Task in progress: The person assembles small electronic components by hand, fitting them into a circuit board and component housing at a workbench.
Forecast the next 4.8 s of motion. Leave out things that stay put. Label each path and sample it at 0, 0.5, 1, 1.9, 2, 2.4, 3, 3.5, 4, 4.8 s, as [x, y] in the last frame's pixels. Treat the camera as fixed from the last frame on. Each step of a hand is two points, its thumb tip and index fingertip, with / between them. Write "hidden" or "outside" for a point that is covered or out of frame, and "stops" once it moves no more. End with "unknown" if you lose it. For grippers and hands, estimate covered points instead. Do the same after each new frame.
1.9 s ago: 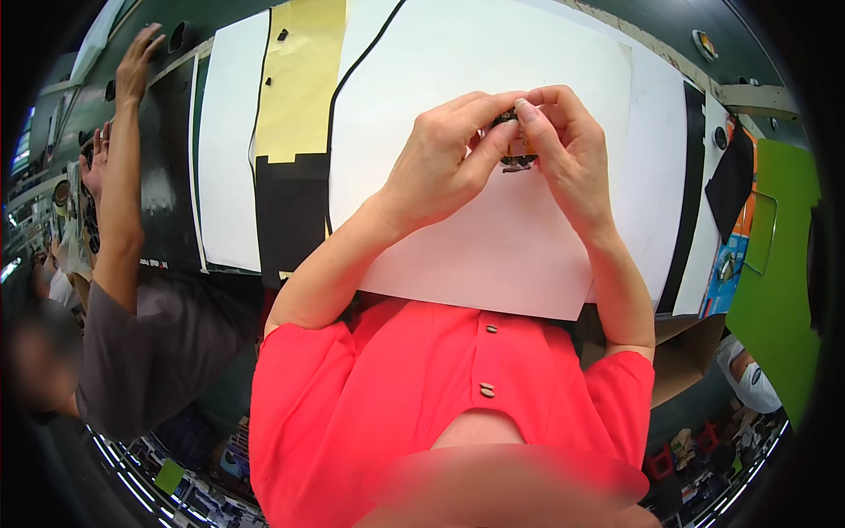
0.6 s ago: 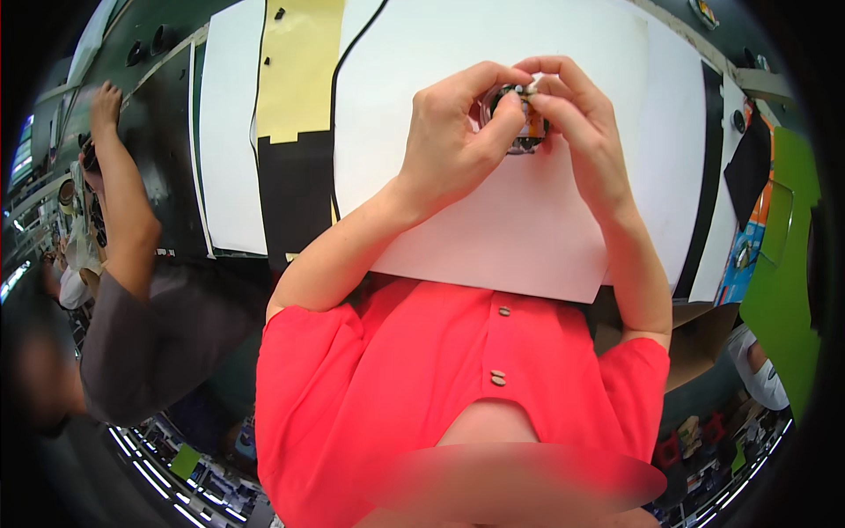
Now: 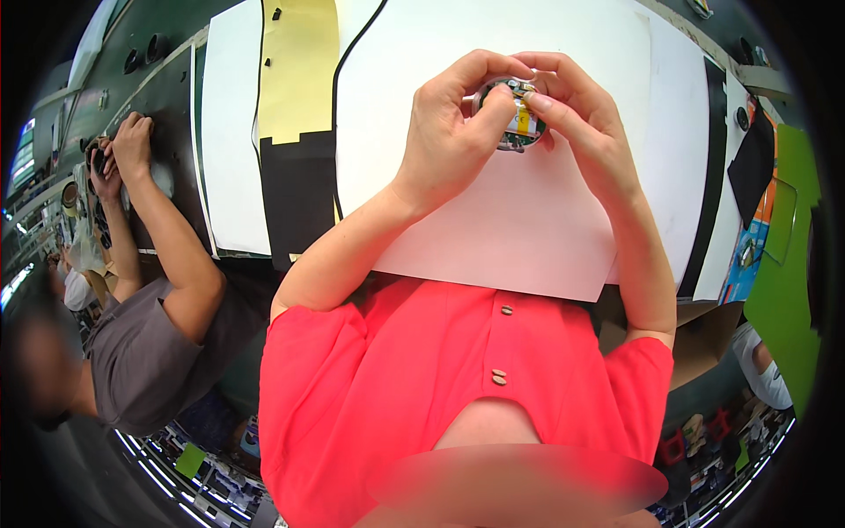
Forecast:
round circuit board assembly with yellow battery: [511, 115] [509, 110] [509, 109] [506, 107] [508, 107] [519, 114] outside outside outside hidden
round circuit board assembly with yellow battery: [698, 5] [698, 5] [698, 5] [698, 5] [698, 5] [698, 5] outside outside [543, 60] [530, 58]
left hand: [505, 95]/[525, 84] [505, 94]/[520, 82] [506, 96]/[518, 79] [500, 95]/[514, 74] [499, 96]/[514, 74] [505, 98]/[524, 81] outside outside [502, 47]/[526, 38] [528, 82]/[529, 38]
right hand: [534, 95]/[513, 68] [534, 93]/[507, 71] [534, 96]/[510, 69] [531, 97]/[510, 69] [531, 97]/[509, 72] [539, 98]/[514, 78] outside outside [550, 65]/[551, 73] [551, 61]/[544, 64]

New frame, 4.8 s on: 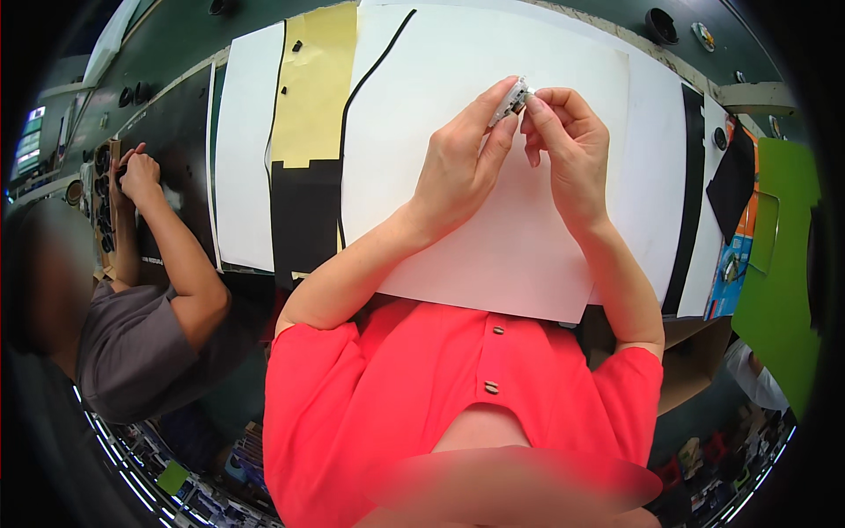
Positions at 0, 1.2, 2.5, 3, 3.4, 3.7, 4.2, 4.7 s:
round circuit board assembly with yellow battery: [511, 102] [505, 114] stops
left hand: [514, 121]/[516, 81] [498, 107]/[525, 99] [496, 110]/[521, 96] [500, 113]/[522, 99] [504, 119]/[522, 101] [506, 122]/[523, 106] [506, 124]/[518, 107] [499, 121]/[513, 107]
right hand: [534, 101]/[528, 105] [521, 120]/[513, 109] [518, 131]/[521, 130] [520, 132]/[526, 135] [520, 135]/[527, 139] [519, 137]/[526, 143] [519, 138]/[526, 148] [516, 133]/[519, 143]

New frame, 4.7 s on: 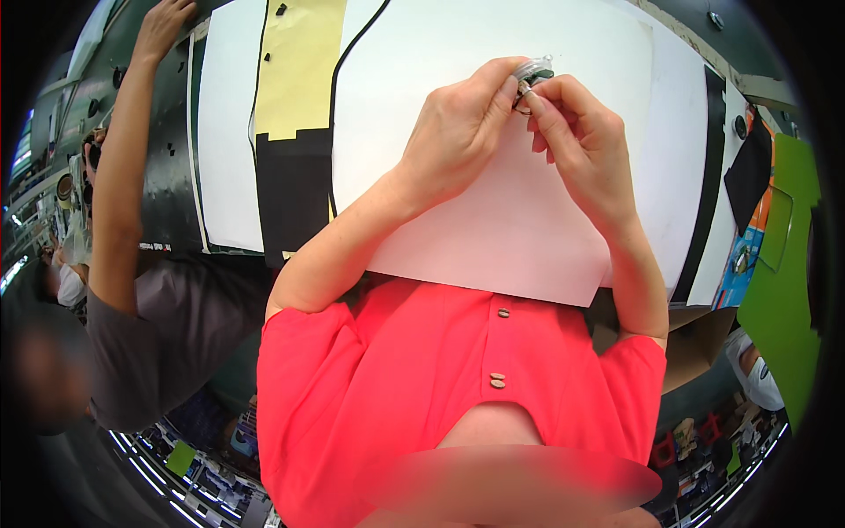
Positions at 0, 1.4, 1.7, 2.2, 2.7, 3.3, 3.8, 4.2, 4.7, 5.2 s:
round circuit board assembly with yellow battery: [532, 81] [533, 97] [530, 102] [521, 106] [520, 120] [534, 125] outside outside stops
round circuit board assembly with yellow battery: hidden hidden hidden hidden hidden hidden hidden outside outside [547, 106]
left hand: [514, 84]/[529, 69] [525, 98]/[534, 60] [522, 103]/[534, 67] [508, 97]/[531, 69] [509, 110]/[537, 83] [512, 109]/[531, 76] outside outside [256, 94]/[259, 89] [299, 133]/[297, 130]
right hand: [532, 99]/[536, 109] [535, 94]/[543, 69] [538, 90]/[543, 74] [537, 95]/[537, 79] [535, 102]/[535, 89] [542, 107]/[535, 89] outside outside outside [555, 107]/[570, 55]

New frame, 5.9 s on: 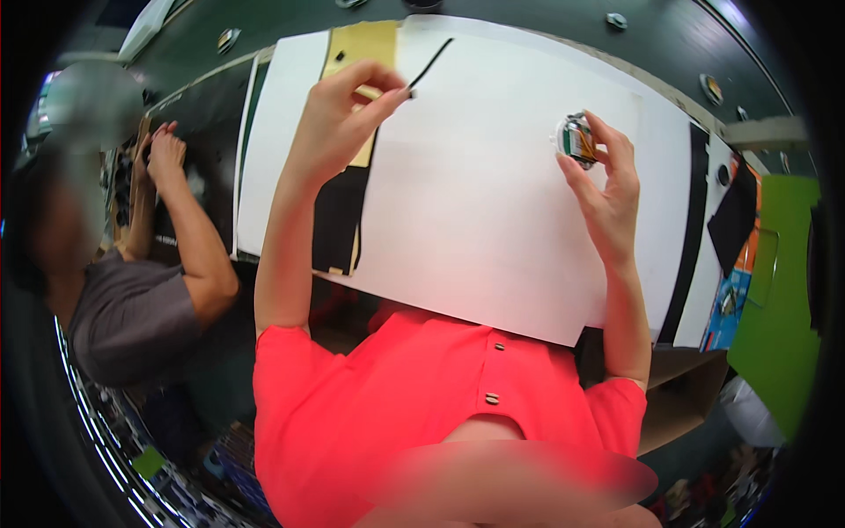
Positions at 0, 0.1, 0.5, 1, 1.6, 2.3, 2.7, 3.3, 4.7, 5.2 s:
round circuit board assembly with yellow battery: [577, 140] [602, 139] [597, 145] [604, 146] [612, 147] [559, 157] [551, 158] [541, 176] [531, 181] [533, 182]
small black foam pad: [412, 94] [543, 46] [605, 13] hidden hidden hidden hidden hidden hidden hidden
left hand: [407, 92]/[406, 90] [535, 41]/[529, 40] [600, 11]/[594, 8] [584, 4]/[580, 5] [602, 22]/[601, 26] [543, 141]/[567, 132] [543, 141]/[567, 144] [548, 143]/[567, 156] [538, 127]/[541, 187] [542, 128]/[537, 194]
right hand: [565, 160]/[588, 118] [584, 157]/[611, 120] [572, 165]/[602, 127] unknown

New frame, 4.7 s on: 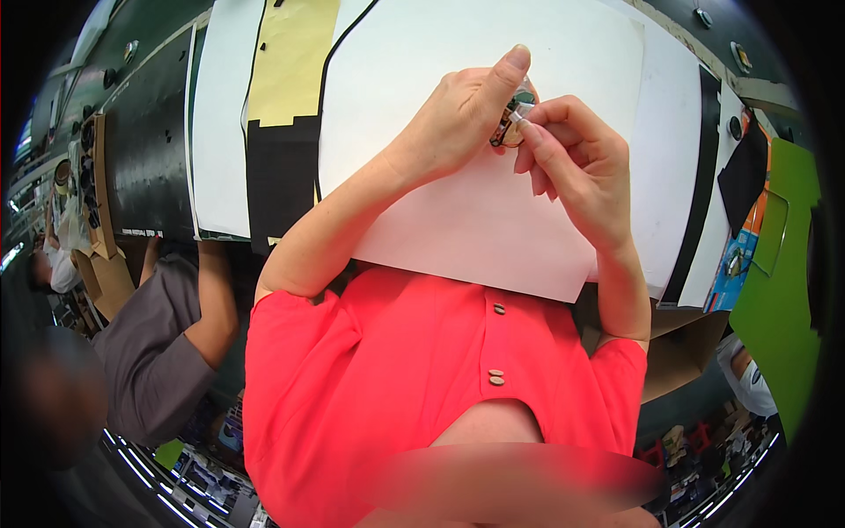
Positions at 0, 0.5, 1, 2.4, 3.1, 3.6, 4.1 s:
round circuit board assembly with yellow battery: [515, 116] [517, 118] [519, 118] [515, 118] [545, 97] [551, 110] [538, 116]
left hand: [521, 50]/[528, 123] [526, 51]/[524, 131] [523, 52]/[534, 132] [521, 51]/[529, 124] [537, 107]/[541, 69] [539, 106]/[542, 95] [525, 98]/[532, 91]
right hand: [527, 131]/[526, 134] [527, 134]/[525, 140] [525, 140]/[522, 144] [519, 130]/[522, 136] [561, 95]/[563, 77] [546, 96]/[550, 86] [550, 105]/[540, 88]

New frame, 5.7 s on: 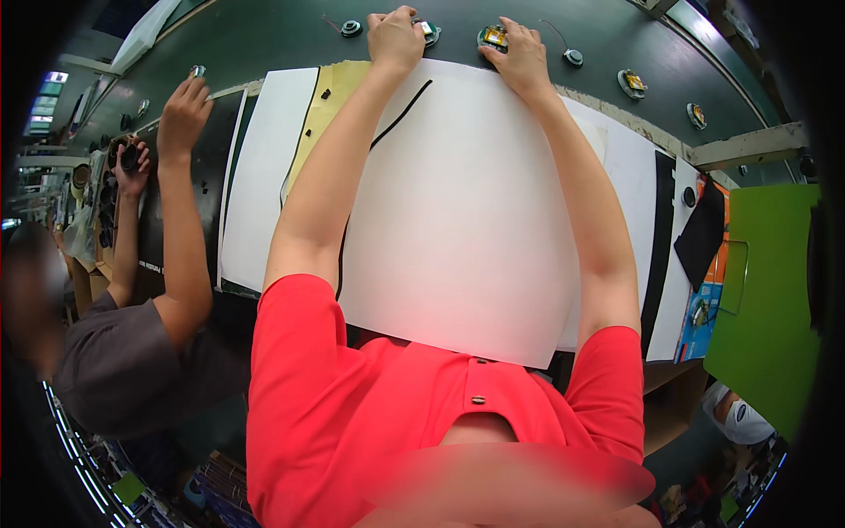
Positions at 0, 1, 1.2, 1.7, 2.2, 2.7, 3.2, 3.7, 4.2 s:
round circuit board assembly with yellow battery: [424, 33] [398, 44] [398, 44] hidden hidden hidden hidden hidden hidden
round circuit board assembly with yellow battery: [495, 38] [506, 169] [506, 176] [508, 177] [512, 181] [508, 166] [505, 165] [510, 170] [509, 171]
left hand: [412, 23]/[406, 14] [507, 185]/[510, 161] [505, 194]/[509, 165] [507, 195]/[518, 156] [503, 195]/[523, 159] [503, 188]/[520, 164] [498, 185]/[509, 148] stops
right hand: [481, 48]/[503, 17] [523, 180]/[521, 185] [525, 178]/[519, 187] [527, 177]/[520, 188] [523, 178]/[522, 187] [520, 182]/[522, 179] [513, 187]/[504, 197] [514, 191]/[510, 196] [513, 194]/[513, 197]

